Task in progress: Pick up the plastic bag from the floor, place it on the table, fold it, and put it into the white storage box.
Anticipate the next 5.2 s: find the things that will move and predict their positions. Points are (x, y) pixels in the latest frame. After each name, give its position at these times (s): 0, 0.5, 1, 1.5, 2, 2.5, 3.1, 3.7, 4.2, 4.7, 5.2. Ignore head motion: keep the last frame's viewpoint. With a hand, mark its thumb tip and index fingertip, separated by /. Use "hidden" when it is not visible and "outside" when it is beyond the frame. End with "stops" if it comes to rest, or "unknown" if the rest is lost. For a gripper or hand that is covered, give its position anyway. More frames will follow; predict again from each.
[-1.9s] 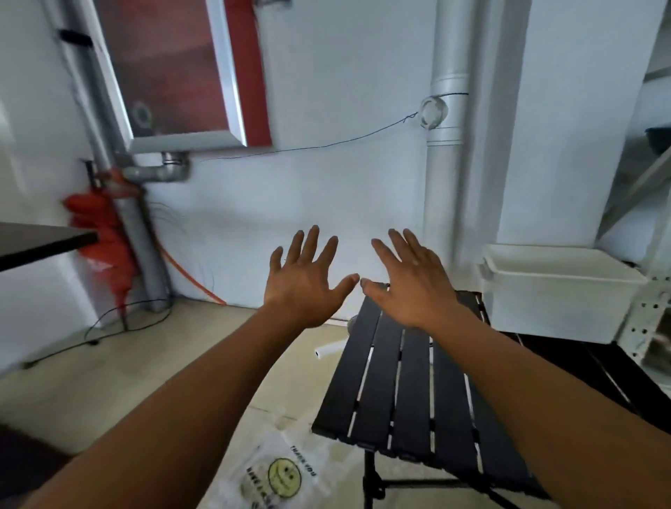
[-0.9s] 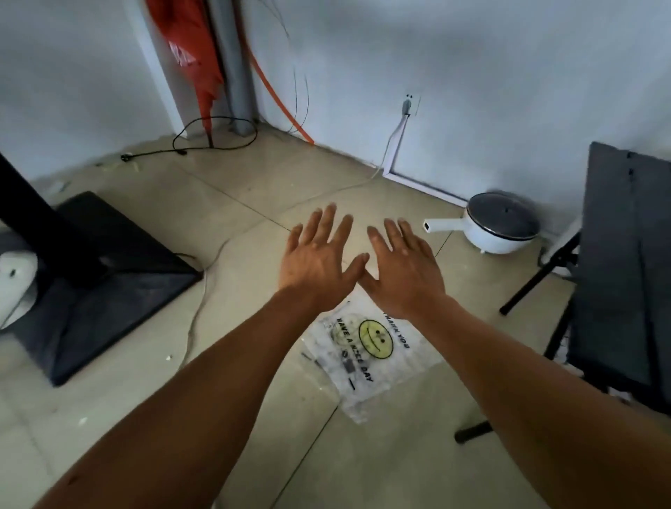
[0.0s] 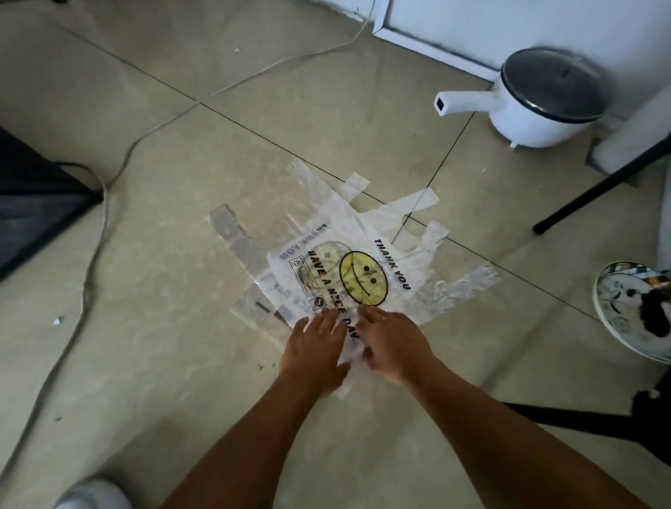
translucent smiley-face plastic bag: (362, 279) (361, 281) (266, 188) hidden outside outside hidden hidden outside outside outside
left hand: (351, 358)/(346, 313) (350, 310)/(348, 302) (314, 160)/(199, 165) unknown
right hand: (365, 353)/(355, 323) (378, 313)/(378, 313) (366, 119)/(370, 81) unknown

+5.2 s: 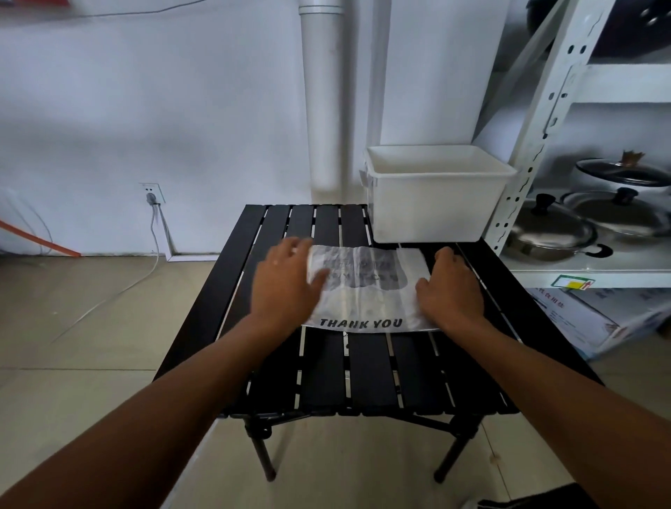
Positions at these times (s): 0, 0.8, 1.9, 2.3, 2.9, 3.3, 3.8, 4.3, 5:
translucent smiley-face plastic bag: (367, 289) (353, 285) (352, 328) (345, 318) (346, 295) (344, 312) (340, 297) (352, 312) (345, 309)
left hand: (327, 268)/(311, 238) (381, 334)/(380, 316) (297, 357)/(327, 340) (291, 350)/(309, 340) (282, 302)/(291, 307) (282, 307)/(271, 284) (355, 311)/(353, 299) (333, 314)/(325, 286) (303, 301)/(286, 305)
right hand: (429, 278)/(438, 262) (414, 319)/(421, 290) (386, 374)/(373, 309) (439, 435)/(387, 317) (386, 309)/(385, 320) (391, 312)/(405, 296) (364, 297)/(368, 280) (376, 314)/(384, 284) (383, 312)/(394, 282)

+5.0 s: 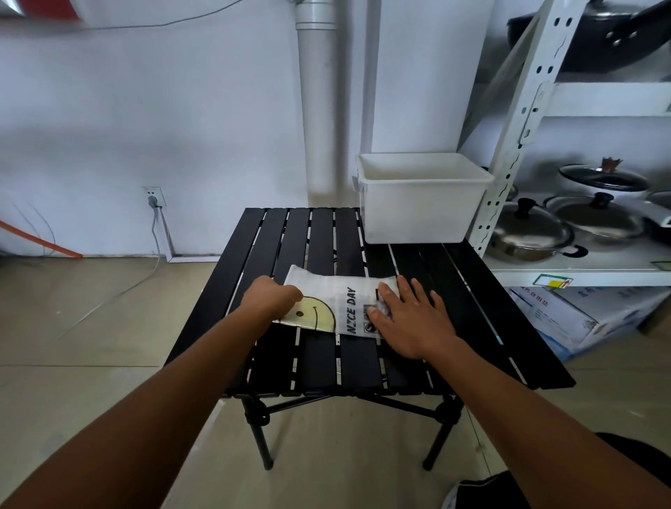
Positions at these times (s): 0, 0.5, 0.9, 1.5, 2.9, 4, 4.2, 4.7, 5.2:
translucent smiley-face plastic bag: (337, 303) (340, 303) (348, 289) (393, 224) (406, 175) hidden hidden hidden hidden
left hand: (298, 296)/(283, 300) (303, 291)/(296, 297) (309, 282)/(311, 279) (342, 218)/(344, 229) (369, 165)/(361, 159) outside outside (54, 383)/(20, 354) (170, 485)/(154, 456)
right hand: (371, 305)/(382, 279) (372, 306)/(383, 279) (386, 292)/(409, 268) (439, 232)/(439, 232) (456, 166)/(459, 160) outside/(2, 206) outside (58, 385)/(72, 337) (164, 497)/(165, 458)

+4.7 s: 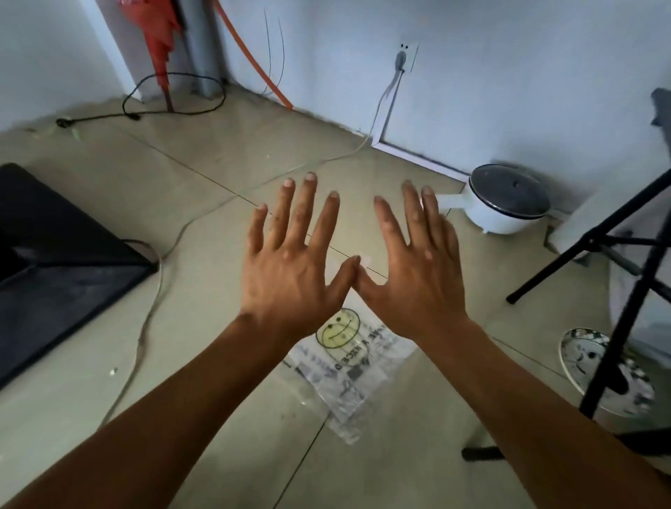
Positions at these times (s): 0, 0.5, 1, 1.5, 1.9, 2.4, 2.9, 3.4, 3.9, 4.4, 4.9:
translucent smiley-face plastic bag: (339, 332) (339, 332) (340, 336) (379, 310) outside outside outside outside outside outside outside
left hand: (356, 253)/(328, 190) (357, 404)/(343, 358) (341, 367)/(337, 370) (357, 312)/(358, 323) outside/(643, 30) outside outside outside outside outside outside
right hand: (355, 256)/(383, 195) (353, 415)/(353, 368) (374, 364)/(386, 353) (403, 286)/(401, 284) unknown

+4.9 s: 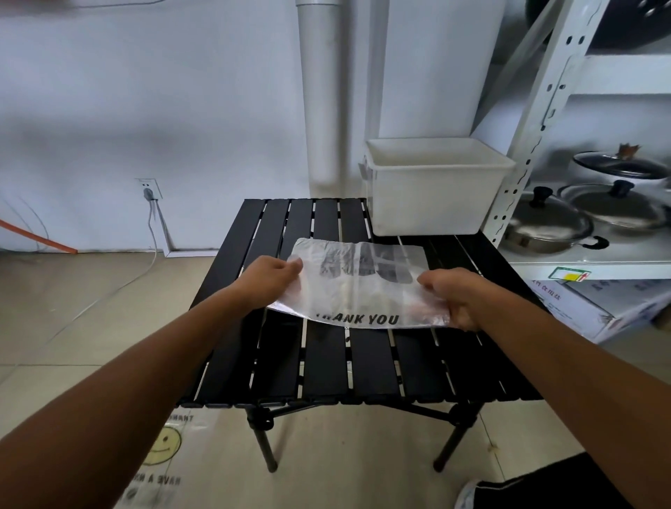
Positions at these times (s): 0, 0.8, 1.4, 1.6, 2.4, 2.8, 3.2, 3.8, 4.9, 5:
translucent smiley-face plastic bag: (359, 284) (362, 281) (361, 275) (360, 280) (362, 277) (373, 289) (342, 321) (335, 288) (337, 290) (339, 297)
left hand: (299, 258)/(297, 287) (298, 270)/(282, 283) (367, 297)/(360, 268) (361, 320)/(353, 284) (396, 312)/(395, 315) (361, 335)/(368, 322) (270, 344)/(299, 331) (285, 287)/(288, 309) (334, 305)/(334, 277) (329, 303)/(331, 277)
right hand: (420, 288)/(416, 295) (430, 282)/(433, 287) (378, 279)/(379, 259) (386, 319)/(389, 285) (411, 332)/(412, 288) (376, 340)/(397, 345) (415, 386)/(392, 286) (393, 295)/(399, 319) (332, 299)/(332, 274) (344, 303)/(344, 276)

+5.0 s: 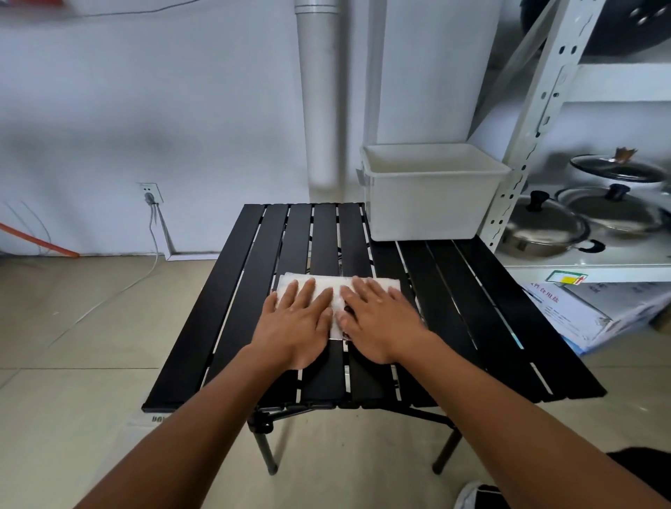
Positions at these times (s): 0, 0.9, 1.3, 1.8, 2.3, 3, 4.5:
translucent smiley-face plastic bag: (338, 302) (355, 292) (402, 228) (429, 146) (416, 166) hidden hidden
left hand: (327, 308)/(329, 282) (312, 263)/(309, 275) (356, 207)/(358, 218) (380, 137)/(377, 145) (379, 152)/(368, 149) (263, 168)/(235, 117) (118, 452)/(101, 430)
right hand: (341, 308)/(342, 281) (397, 296)/(414, 275) (436, 246)/(441, 240) (473, 143)/(480, 142) (462, 161)/(470, 152) (289, 170)/(305, 125) (128, 460)/(138, 414)

